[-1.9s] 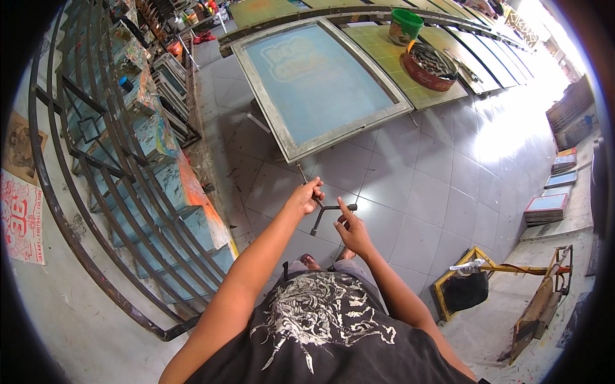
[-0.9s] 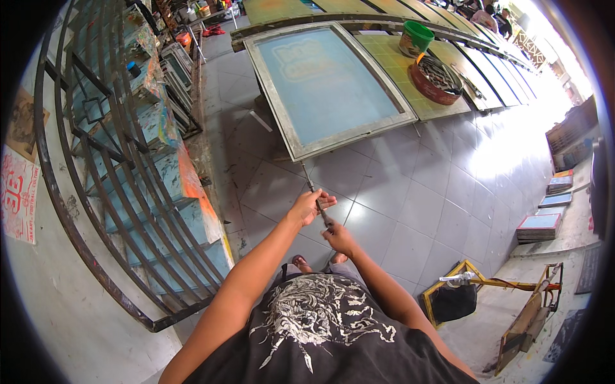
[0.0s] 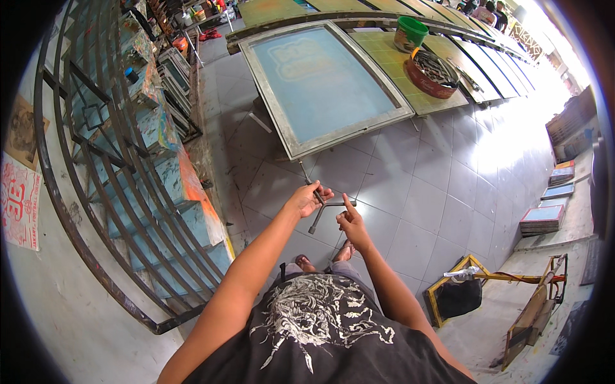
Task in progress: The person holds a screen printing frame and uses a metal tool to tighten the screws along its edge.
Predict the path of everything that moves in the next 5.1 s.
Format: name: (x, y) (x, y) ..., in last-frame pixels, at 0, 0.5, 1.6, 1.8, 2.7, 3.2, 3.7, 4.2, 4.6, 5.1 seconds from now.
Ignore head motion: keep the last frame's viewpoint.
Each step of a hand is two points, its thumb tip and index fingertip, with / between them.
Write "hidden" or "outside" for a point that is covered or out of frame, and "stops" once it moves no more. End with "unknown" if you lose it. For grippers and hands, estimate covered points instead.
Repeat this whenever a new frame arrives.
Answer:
right hand: (336, 218)/(346, 195) (308, 240)/(306, 223) (326, 219)/(333, 205) (310, 227)/(305, 224) (308, 233)/(309, 220) (345, 206)/(347, 192) (307, 218)/(296, 228) (358, 211)/(339, 199) (315, 232)/(316, 217) (337, 215)/(341, 196)

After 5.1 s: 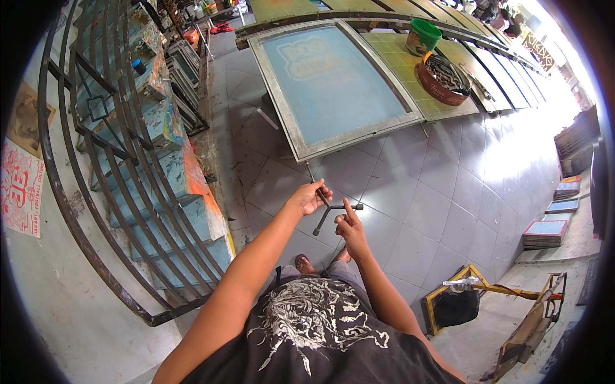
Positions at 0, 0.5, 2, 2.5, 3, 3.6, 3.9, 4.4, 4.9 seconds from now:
Y-shaped metal socket wrench: (330, 207) (320, 208) (326, 208) (329, 207) (320, 210) (317, 212) (316, 213) (311, 213) (321, 213)
left hand: (321, 179)/(323, 185) (320, 182)/(321, 187) (325, 185)/(321, 189) (322, 187)/(325, 192) (326, 184)/(318, 193) (315, 188)/(320, 194) (318, 191)/(313, 200) (320, 188)/(310, 199) (325, 184)/(318, 194)
right hand: (337, 220)/(343, 201) (318, 214)/(322, 213) (333, 208)/(327, 213) (333, 213)/(330, 216) (327, 219)/(327, 221) (335, 209)/(323, 218) (353, 222)/(346, 233) (333, 149)/(332, 144) (340, 212)/(337, 213)

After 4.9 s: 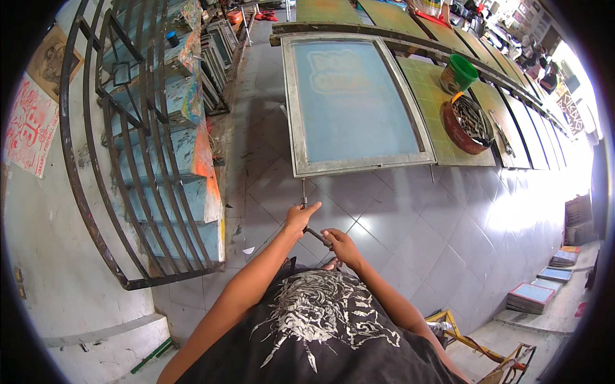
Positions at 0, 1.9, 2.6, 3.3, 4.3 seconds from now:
Y-shaped metal socket wrench: (307, 229) (307, 228) (444, 203) (450, 146) (452, 141)
left hand: (319, 203)/(310, 209) (314, 212)/(314, 216) (292, 190)/(298, 192) (279, 156)/(283, 158) (291, 145)/(286, 154)
right hand: (326, 234)/(324, 233) (314, 240)/(310, 230) (440, 218)/(438, 210) (443, 149)/(448, 144) (421, 139)/(421, 150)

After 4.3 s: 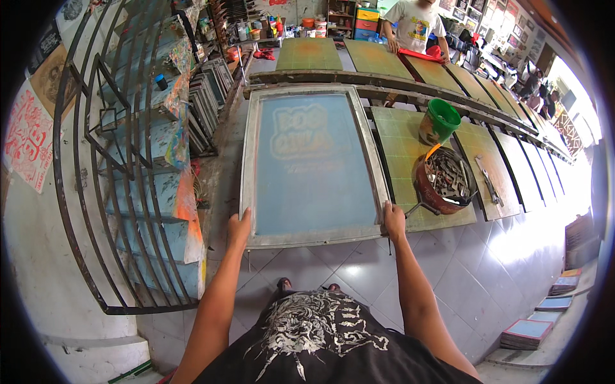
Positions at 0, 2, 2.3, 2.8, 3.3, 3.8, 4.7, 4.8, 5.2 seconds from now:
screen printing frame with blue mesh: (311, 163) (259, 101) (287, 143) (307, 190) (318, 183) stops
right hand: (387, 202)/(388, 212) (411, 232)/(408, 226) (395, 224)/(390, 231) (377, 239)/(375, 247) (385, 227)/(387, 236) (382, 212)/(387, 220) (385, 219)/(382, 220) stops

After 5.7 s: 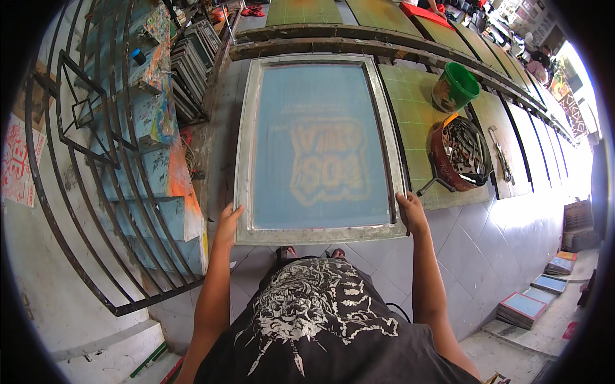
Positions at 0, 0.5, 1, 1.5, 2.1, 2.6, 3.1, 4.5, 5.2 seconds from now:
screen printing frame with blue mesh: (318, 146) (317, 146) (317, 145) (318, 147) (317, 148) (318, 148) (318, 147) (317, 146) (311, 127)
right hand: (398, 195)/(393, 193) (398, 195)/(394, 194) (399, 195)/(395, 195) (399, 194)/(394, 194) (399, 194)/(393, 193) (399, 195)/(394, 194) (399, 194)/(395, 193) (308, 249)/(318, 246) (317, 266)/(322, 263)

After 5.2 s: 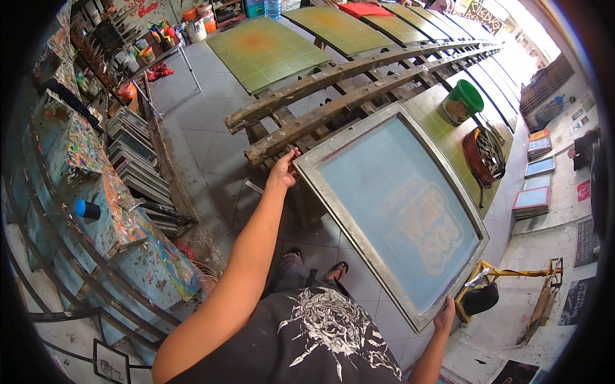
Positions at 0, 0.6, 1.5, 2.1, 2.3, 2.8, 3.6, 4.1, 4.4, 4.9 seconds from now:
screen printing frame with blue mesh: (397, 206) (396, 204) (395, 203) (395, 203) (396, 205) (395, 209) (419, 230) (405, 224) (409, 226) (424, 230)
left hand: (292, 149)/(296, 149) (290, 145)/(297, 148) (294, 146)/(294, 150) (290, 147)/(296, 149) (291, 146)/(296, 150) (318, 223)/(322, 228) (384, 292)/(381, 285) (376, 299)/(370, 293) (379, 301)/(374, 296) (393, 323)/(384, 316)
right hand: (450, 296)/(447, 291) (449, 297)/(447, 291) (450, 297)/(447, 291) (450, 297)/(446, 291) (450, 297)/(446, 292) (448, 294)/(441, 287) (466, 292)/(457, 286) (477, 277)/(469, 274) (485, 260)/(481, 254) (485, 230)/(477, 226)

